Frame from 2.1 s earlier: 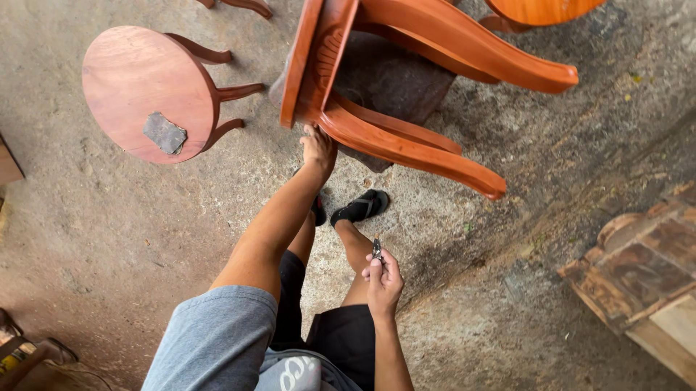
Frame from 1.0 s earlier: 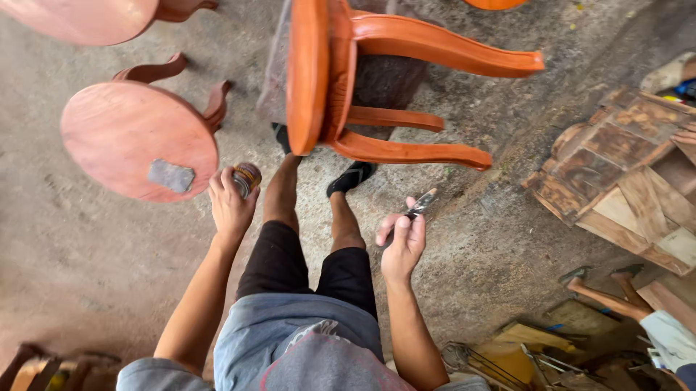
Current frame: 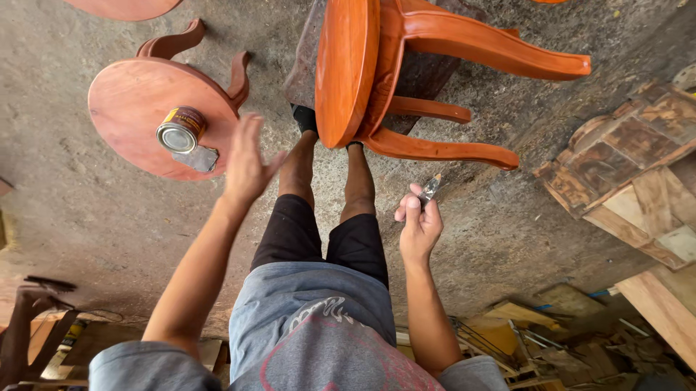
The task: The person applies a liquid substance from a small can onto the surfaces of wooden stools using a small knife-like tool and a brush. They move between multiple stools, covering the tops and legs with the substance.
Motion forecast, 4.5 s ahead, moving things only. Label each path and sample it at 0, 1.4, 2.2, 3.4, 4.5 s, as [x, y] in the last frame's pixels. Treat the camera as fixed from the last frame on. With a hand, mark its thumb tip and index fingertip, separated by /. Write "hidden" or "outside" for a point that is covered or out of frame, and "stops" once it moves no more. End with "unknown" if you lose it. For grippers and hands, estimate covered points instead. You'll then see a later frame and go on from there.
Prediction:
small yellow and brown tin can: [182, 129] [182, 129] [182, 129] [175, 140] [346, 213]
small black-handled knife: [427, 193] [553, 162] [576, 166] [558, 200] [384, 223]
glossy orange wooden stool: [408, 76] [391, 82] [393, 80] [402, 87] [402, 87]
round metal can lid: [176, 138] [176, 138] [176, 138] [171, 143] [334, 226]
left hand: [284, 153]/[258, 117] [324, 118]/[317, 86] [333, 104]/[318, 106] [238, 134]/[199, 115] [338, 250]/[329, 219]
right hand: [413, 199]/[412, 187] [530, 154]/[546, 138] [554, 152]/[549, 145] [541, 183]/[559, 171] [367, 234]/[378, 198]

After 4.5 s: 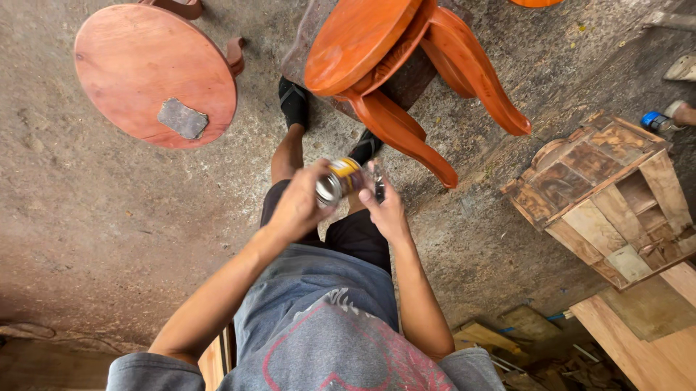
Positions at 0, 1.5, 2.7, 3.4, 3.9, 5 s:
small yellow and brown tin can: [339, 180] outside [373, 282] [357, 179] [349, 174] [352, 166]
small black-handled knife: [378, 189] outside [448, 222] [410, 160] [398, 168] [414, 176]
round metal can lid: [327, 190] outside [348, 301] [334, 179] [327, 169] [329, 162]
left hand: [332, 209]/[328, 169] outside [381, 307]/[377, 284] [357, 198]/[375, 153] [349, 189]/[371, 144] [349, 185]/[374, 137]
right hand: [362, 195]/[373, 168] outside/[359, 388] [448, 231]/[447, 218] [404, 179]/[414, 165] [387, 177]/[404, 163] [410, 180]/[419, 169]

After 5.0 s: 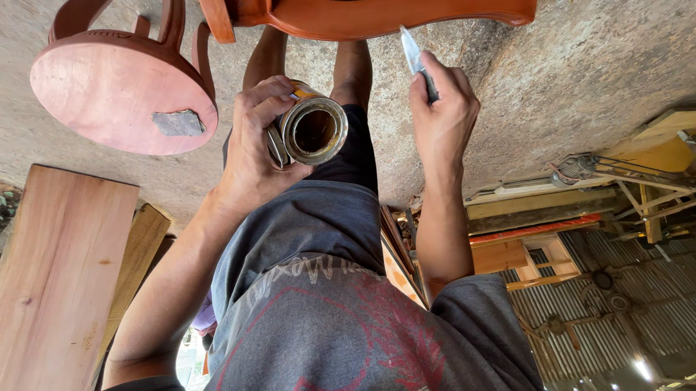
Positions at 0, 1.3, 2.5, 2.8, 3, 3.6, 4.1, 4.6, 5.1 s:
small yellow and brown tin can: [311, 126] [308, 120] [301, 115] [303, 116] [302, 118] [278, 126] [266, 147] [281, 172] [277, 193]
small black-handled knife: [420, 70] [412, 48] [405, 32] [396, 38] [380, 38] [362, 59] [325, 68] [239, 29] [284, 114]
round metal can lid: [275, 147] [272, 141] [264, 137] [266, 138] [266, 140] [252, 152] [255, 172] [280, 191] [280, 207]
left hand: [313, 161]/[287, 103] [321, 153]/[284, 95] [313, 145]/[274, 90] [313, 143]/[274, 89] [313, 146]/[274, 90] [293, 154]/[239, 112] [294, 167]/[223, 143] [312, 175]/[247, 177] [304, 190]/[247, 201]
right hand: [417, 78]/[424, 53] [419, 74]/[413, 48] [423, 65]/[412, 42] [422, 59]/[411, 39] [409, 64]/[398, 44] [373, 72]/[363, 43] [339, 76]/[317, 55] [263, 30]/[243, 29] [294, 113]/[273, 110]

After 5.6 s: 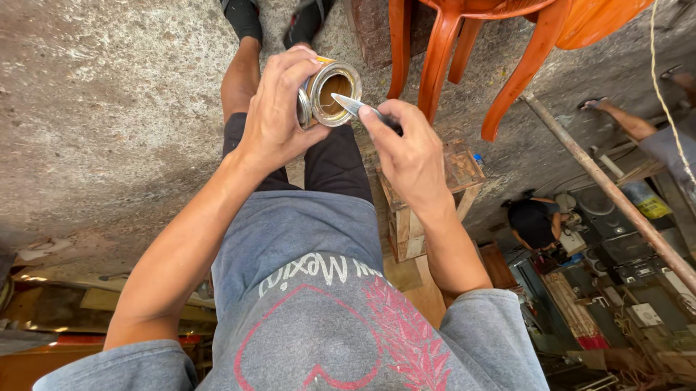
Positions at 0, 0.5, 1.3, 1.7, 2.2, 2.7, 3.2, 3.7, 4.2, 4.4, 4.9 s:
small yellow and brown tin can: [332, 93] [317, 115] [341, 158] [329, 156] [335, 142] stops
small black-handled knife: [364, 112] [381, 131] [354, 158] [390, 157] [456, 27] [486, 23] [480, 20] [484, 25] hidden hidden hidden
round metal can lid: [303, 108] [292, 129] [319, 173] [309, 171] [315, 159] stops
left hand: [333, 119]/[317, 64] [324, 136]/[294, 95] [349, 170]/[320, 144] [344, 167]/[306, 144] [350, 152]/[310, 136] [341, 151]/[306, 137] [346, 150]/[310, 135] [346, 151]/[306, 137] [342, 153]/[305, 141] [343, 152]/[306, 139] [347, 150]/[309, 137]
right hand: [379, 136]/[368, 112] [407, 149]/[392, 131] [372, 166]/[361, 152] [401, 164]/[393, 148] [484, 48]/[465, 35] [493, 35]/[468, 19] [496, 42]/[468, 21] [495, 43]/[461, 19] [493, 43]/[460, 26] [495, 46]/[459, 25] [488, 41]/[459, 27]

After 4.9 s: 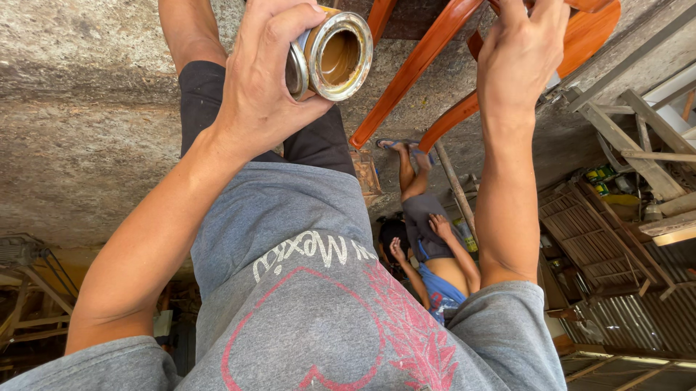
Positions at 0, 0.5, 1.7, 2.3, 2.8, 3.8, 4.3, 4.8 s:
small yellow and brown tin can: [335, 55] [335, 60] [344, 81] [442, 246] [460, 320] [358, 315] [353, 295] [352, 282]
small black-handled knife: hidden hidden [497, 47] [448, 214] [471, 292] [347, 315] [352, 297] [398, 289]
round metal can lid: [296, 70] [296, 73] [302, 96] [443, 282] [462, 352] [359, 328] [349, 297] [348, 284]
left hand: [340, 83]/[316, 22] [334, 86]/[314, 27] [345, 105]/[334, 48] [434, 279]/[505, 271] [430, 358]/[522, 338] [330, 339]/[387, 322] [340, 301]/[372, 288] [342, 286]/[367, 275]
right hand: [514, 29]/outside [519, 39]/outside [500, 80]/[505, 53] [464, 218]/[428, 197] [489, 327]/[440, 262] [356, 329]/[343, 287] [364, 295]/[360, 284] [403, 293]/[400, 276]

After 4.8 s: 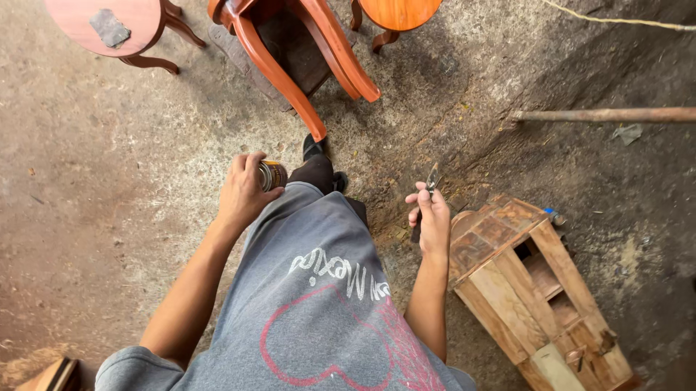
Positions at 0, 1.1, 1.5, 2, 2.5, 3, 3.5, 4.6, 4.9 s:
small yellow and brown tin can: [272, 175] [340, 13] [340, 11] [339, 10] [337, 12] [335, 13] [333, 11] stops
small black-handled knife: [426, 195] outside outside outside outside outside outside outside hidden
round metal can lid: [264, 176] [339, 19] [340, 16] [338, 16] [336, 18] [334, 19] [331, 17] stops
left hand: [281, 191]/[262, 154] [356, 30]/outside [358, 21]/outside [357, 21]/outside [354, 24]/outside [352, 25]/[323, 1] [351, 23]/outside [347, 22]/outside [346, 24]/outside
right hand: [425, 191]/[419, 183] outside outside outside outside outside outside outside unknown

